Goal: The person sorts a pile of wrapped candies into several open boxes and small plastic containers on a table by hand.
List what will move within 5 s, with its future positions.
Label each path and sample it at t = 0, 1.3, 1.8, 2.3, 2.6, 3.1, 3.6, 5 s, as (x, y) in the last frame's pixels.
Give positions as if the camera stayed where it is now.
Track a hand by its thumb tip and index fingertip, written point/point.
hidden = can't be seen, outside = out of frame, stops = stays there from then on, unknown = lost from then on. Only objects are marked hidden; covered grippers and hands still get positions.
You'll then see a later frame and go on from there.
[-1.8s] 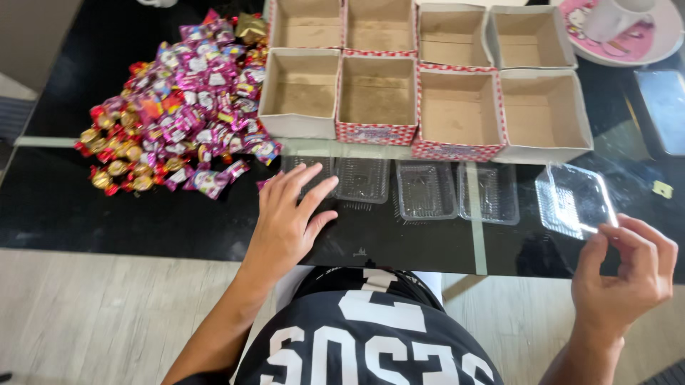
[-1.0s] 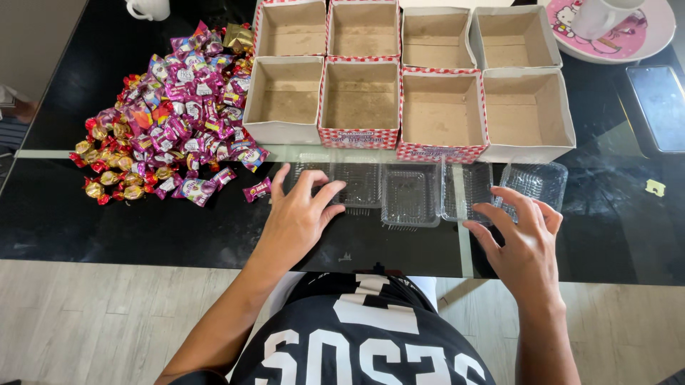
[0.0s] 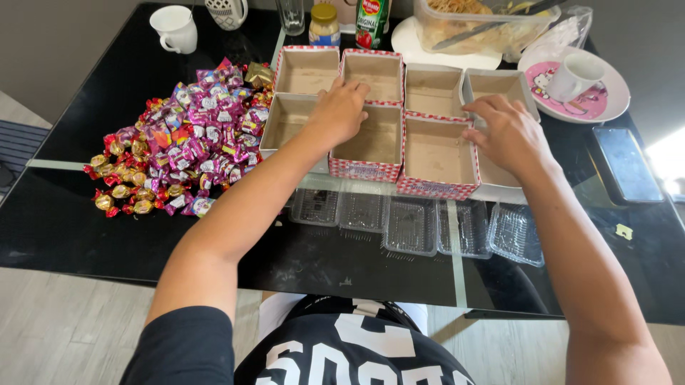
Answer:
clear plastic container: (516, 234) (516, 234) (516, 234) (506, 228) (508, 222) (505, 234) (511, 227) (503, 243)
white cardboard box: (289, 126) (309, 130) (305, 135) (303, 140) stops
left hand: (367, 116)/(367, 92) (307, 99)/(315, 82) (315, 103)/(317, 100) (300, 152)/(300, 123) (269, 223)/(258, 196) (258, 234)/(251, 215) (248, 227)/(245, 217) (229, 207)/(220, 201)
right hand: (467, 137)/(467, 108) (498, 143)/(504, 132) (553, 228)/(562, 215) (520, 237)/(541, 211) (540, 227)/(547, 214) (551, 225)/(555, 208) (555, 227)/(556, 209) (544, 251)/(541, 243)

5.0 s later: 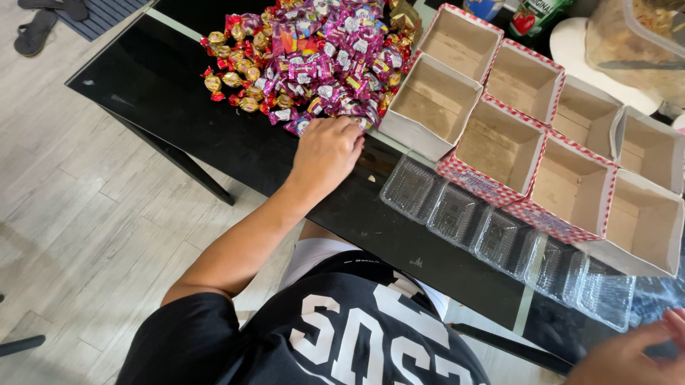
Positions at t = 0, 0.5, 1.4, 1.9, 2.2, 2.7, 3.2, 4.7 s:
purple prune candy packet: (359, 121) (403, 153) (431, 189) (425, 186) (417, 190) (400, 197) stops
purple prune candy packet: (301, 125) (301, 125) (301, 125) (301, 125) (301, 125) (320, 146) (432, 210) (474, 216)
left hand: (363, 141)/(359, 131) (385, 144)/(384, 140) (426, 190)/(428, 173) (394, 196)/(394, 160) (397, 221)/(401, 165) (318, 158)/(317, 127) (457, 209)/(466, 195) (278, 134)/(264, 111)
right hand: (659, 330)/(658, 320) (456, 209)/(471, 185) (449, 200)/(456, 192) (433, 202)/(431, 191) (407, 207)/(414, 186) (418, 194)/(420, 184) (453, 222)/(473, 199) (432, 246)/(420, 234)

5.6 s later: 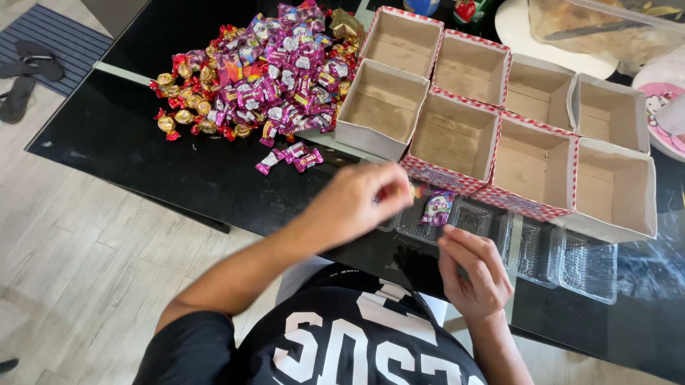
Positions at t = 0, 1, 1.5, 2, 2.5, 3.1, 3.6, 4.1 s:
gold candy with red ends: (412, 191) hidden hidden (367, 134) stops
left hand: (410, 202)/(400, 192) (265, 139)/(272, 114) (242, 147)/(237, 137) (235, 132)/(232, 124) (263, 140)/(261, 128) (261, 158)/(258, 150) (207, 158)/(200, 129) (254, 176)/(243, 154)
right hand: (446, 238)/(448, 238) (440, 251)/(434, 247) (345, 229)/(326, 219) (306, 306)/(308, 320) (435, 156)/(436, 137) (314, 187)/(301, 156) (293, 164)/(268, 135) (293, 155)/(270, 136)

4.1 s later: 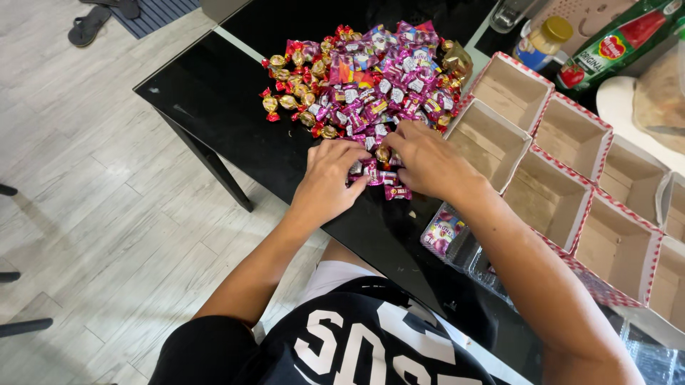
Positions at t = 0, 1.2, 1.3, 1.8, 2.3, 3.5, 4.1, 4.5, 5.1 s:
gold candy with red ends: (383, 155) hidden hidden (491, 94) (506, 118) stops
gold candy with red ends: hidden hidden hidden hidden hidden hidden hidden (418, 104) (553, 180)
left hand: (367, 180)/(367, 157) (377, 179)/(370, 151) (373, 180)/(367, 149) (362, 172)/(359, 145) (355, 159)/(349, 139) (366, 171)/(365, 152) (366, 169)/(365, 152) (371, 170)/(371, 154) (357, 165)/(357, 152)
right hand: (404, 170)/(390, 146) (386, 151)/(402, 140) (384, 157)/(403, 144) (488, 104)/(498, 102) (417, 149)/(418, 136) (518, 118)/(516, 113) (432, 124)/(432, 88) (424, 104)/(421, 99) (560, 181)/(567, 175)

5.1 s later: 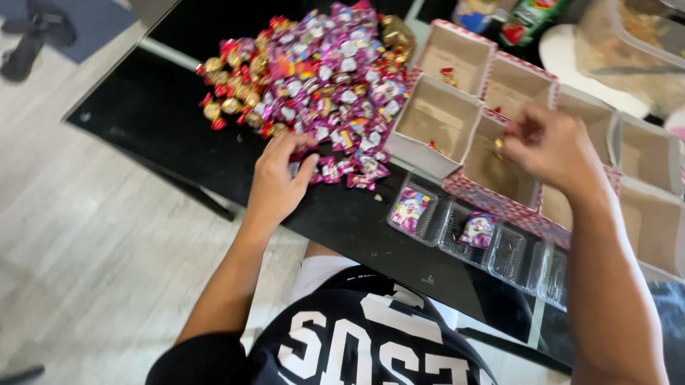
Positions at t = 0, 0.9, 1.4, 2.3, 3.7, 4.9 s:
gold candy with red ends: (504, 141) (489, 179) stops
small purple candy: hidden hidden (543, 188) (567, 293) (502, 248) (502, 248)
small purple candy: hidden hidden hidden (328, 113) (557, 298) (555, 290)
left hand: (312, 156)/(309, 143) (346, 174)/(341, 142) (349, 164)/(346, 137) (339, 119)/(336, 109) (405, 175)/(411, 162) (337, 198)/(328, 158)
right hand: (510, 142)/(516, 135) (360, 111)/(347, 98) (566, 186)/(567, 183) (579, 304)/(588, 310) (575, 307)/(571, 302) (343, 176)/(341, 161)

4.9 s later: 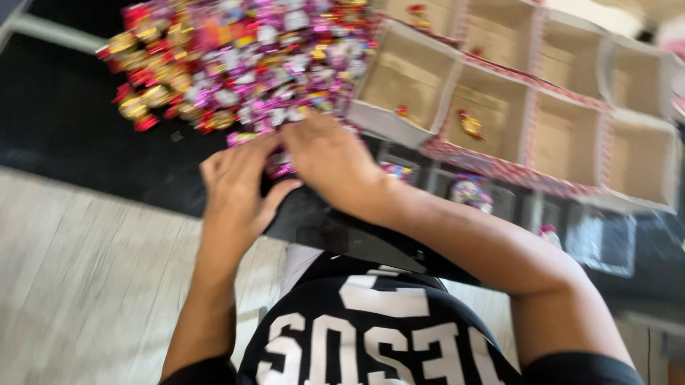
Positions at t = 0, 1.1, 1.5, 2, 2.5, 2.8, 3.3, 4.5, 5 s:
small purple candy: hidden (428, 144) (497, 157) (583, 174) stops
small purple candy: hidden hidden hidden hidden hidden hidden hidden (487, 198) (530, 226)
few small purple candies: hidden hidden hidden hidden hidden hidden hidden (584, 245) (613, 276)
left hand: (298, 185)/(276, 142) (440, 146)/(443, 138) (591, 171)/(614, 161) (569, 132)/(608, 119) (279, 156)/(271, 126) (253, 209)/(218, 152) (268, 164)/(256, 137) (465, 203)/(478, 192) (497, 235)/(521, 224)
right hand: (303, 155)/(296, 137) outside (633, 266)/(644, 257) (650, 262)/(649, 258) unknown

